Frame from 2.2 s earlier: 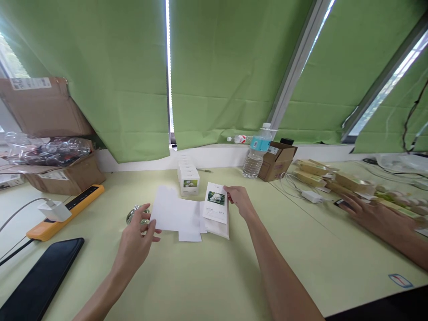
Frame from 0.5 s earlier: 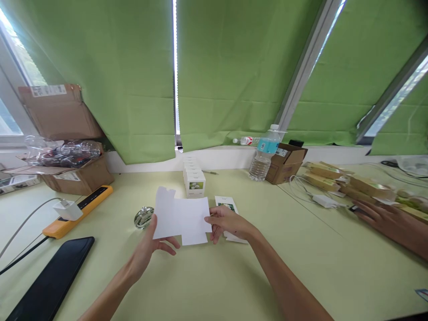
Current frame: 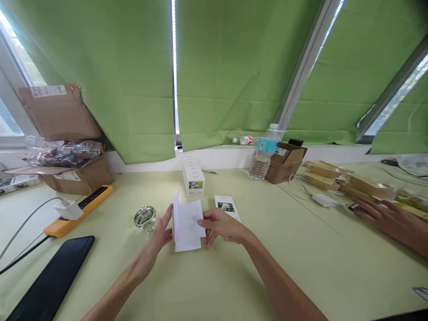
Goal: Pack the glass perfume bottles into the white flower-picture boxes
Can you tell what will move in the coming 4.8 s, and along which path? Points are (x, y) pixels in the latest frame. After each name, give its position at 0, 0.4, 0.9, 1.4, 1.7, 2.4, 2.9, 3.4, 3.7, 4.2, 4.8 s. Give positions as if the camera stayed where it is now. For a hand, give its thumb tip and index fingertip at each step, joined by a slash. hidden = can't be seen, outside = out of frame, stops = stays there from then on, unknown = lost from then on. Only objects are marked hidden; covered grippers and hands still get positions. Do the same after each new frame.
white flower-picture box: (228, 213) (228, 213) (228, 213) (228, 213) (228, 213) (228, 213) (228, 213) (228, 213) (228, 213) (227, 216) (187, 222)
left hand: (160, 217)/(172, 206) (177, 227)/(176, 208) (178, 227)/(177, 209) (180, 229)/(179, 214) (179, 228)/(180, 216) (177, 226)/(179, 218) (180, 230)/(177, 217) (179, 236)/(177, 225) (180, 237)/(177, 222) (179, 234)/(179, 224) (180, 225)/(184, 220)
right hand: (199, 222)/(201, 232) (198, 221)/(201, 237) (197, 220)/(197, 235) (197, 220)/(196, 233) (198, 220)/(196, 233) (193, 243)/(188, 208) (194, 237)/(188, 222) (196, 233)/(191, 220) (215, 206)/(226, 199) (223, 218)/(232, 202) (185, 231)/(190, 203)

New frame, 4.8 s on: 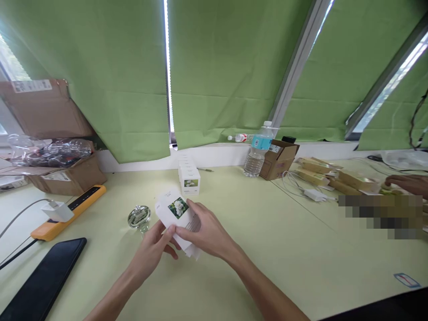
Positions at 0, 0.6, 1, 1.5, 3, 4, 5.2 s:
white flower-picture box: (179, 220) (165, 231) (164, 231) (157, 227) (160, 227) (147, 221) (152, 219)
left hand: (174, 224)/(178, 218) (158, 216)/(171, 216) (161, 217)/(174, 221) (154, 213)/(170, 212) (163, 216)/(175, 213) (152, 212)/(169, 208) (159, 217)/(171, 209)
right hand: (179, 229)/(185, 201) (187, 215)/(182, 207) (183, 222)/(177, 211) (184, 237)/(173, 215) (171, 248)/(170, 213) (178, 243)/(165, 237) (173, 241)/(168, 227)

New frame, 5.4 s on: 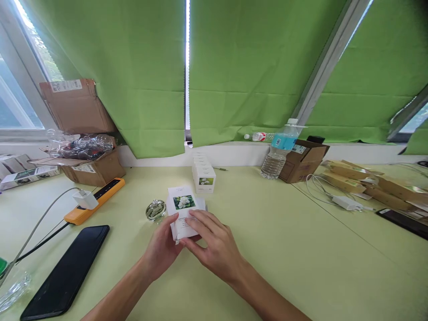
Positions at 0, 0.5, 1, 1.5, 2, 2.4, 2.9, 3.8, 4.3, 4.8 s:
white cardboard insert: (201, 204) (201, 204) (201, 204) (201, 204) (201, 204) (201, 204) (201, 216) (203, 219) (207, 229) (215, 230)
white flower-picture box: (183, 213) (185, 214) (186, 214) (189, 212) (201, 208) (226, 194) (223, 197) (227, 205) stops
left hand: (179, 215)/(190, 207) (178, 215)/(188, 209) (180, 216)/(192, 209) (180, 216)/(191, 209) (183, 214)/(193, 210) (191, 226)/(187, 217) (191, 226)/(184, 213) (191, 222)/(191, 220) (196, 232)/(195, 221) (189, 221)/(194, 220)
right hand: (186, 240)/(186, 220) (187, 238)/(186, 223) (190, 233)/(186, 225) (204, 217)/(202, 201) (211, 210)/(206, 206) (229, 204)/(233, 198) (223, 215)/(231, 229) (207, 227)/(204, 227) (211, 238)/(204, 227) (216, 240)/(207, 230)

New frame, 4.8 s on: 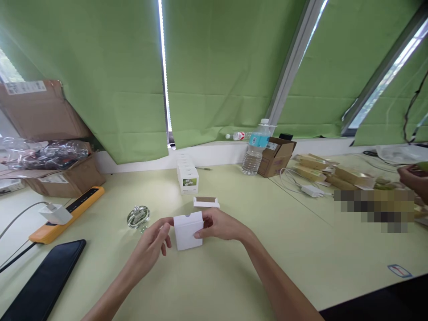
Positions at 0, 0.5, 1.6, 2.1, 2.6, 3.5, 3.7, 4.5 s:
white cardboard insert: (189, 231) (198, 236) (200, 224) (205, 222) (210, 192) (217, 184) (219, 183) (201, 192)
white flower-picture box: (206, 204) (206, 204) (190, 208) (182, 206) (188, 215) (191, 215) (193, 211) (196, 219)
left hand: (170, 225)/(177, 222) (190, 216)/(192, 198) (192, 224)/(188, 214) (193, 218)/(182, 196) (190, 210)/(178, 193) (185, 217)/(190, 202) (186, 216)/(189, 202) (191, 221)/(188, 201)
right hand: (197, 240)/(189, 231) (205, 242)/(198, 234) (209, 225)/(199, 217) (214, 217)/(202, 211) (219, 193)/(215, 197) (226, 186)/(220, 190) (228, 185)/(222, 188) (208, 200)/(207, 192)

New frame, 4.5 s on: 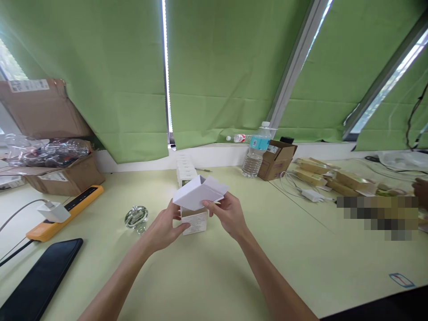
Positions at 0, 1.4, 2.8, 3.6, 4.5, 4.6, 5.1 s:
white cardboard insert: (199, 193) (201, 196) (201, 199) (200, 202) (194, 202) (194, 202) (190, 204)
left hand: (189, 223)/(186, 203) (183, 207)/(184, 206) (190, 212)/(193, 203) (192, 217)/(192, 204) (188, 215)/(187, 202) (187, 215)/(187, 201) (184, 212)/(182, 197)
right hand: (206, 202)/(205, 193) (210, 197)/(210, 202) (212, 196)/(206, 192) (213, 198)/(209, 194) (210, 203)/(203, 200) (209, 204)/(202, 202) (204, 211)/(195, 210)

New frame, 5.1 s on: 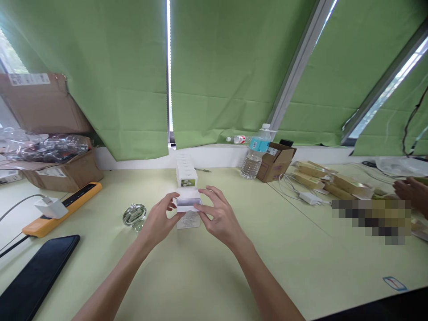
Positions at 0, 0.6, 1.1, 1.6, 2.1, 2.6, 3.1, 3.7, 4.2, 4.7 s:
white flower-picture box: (189, 216) (188, 213) (182, 207) stops
round glass perfume bottle: (134, 216) (134, 216) (134, 216) (134, 216) (135, 215) (149, 221) (150, 219) (152, 221) (154, 224) (162, 231)
left hand: (183, 211)/(181, 196) (183, 209)/(174, 186) (166, 194)/(166, 189) (130, 191)/(129, 191) (137, 218)/(135, 216) (147, 226)/(149, 222) (151, 223)/(152, 220) (152, 225)/(154, 221) (155, 228)/(160, 226) (163, 235)/(167, 233)
right hand: (203, 211)/(194, 209) (201, 207)/(195, 196) (205, 204)/(198, 199) (202, 207)/(196, 205) (191, 217)/(186, 218) (183, 227)/(179, 229) (160, 247)/(152, 238) (158, 243)/(152, 240) (169, 226)/(165, 224) (172, 221)/(167, 217)

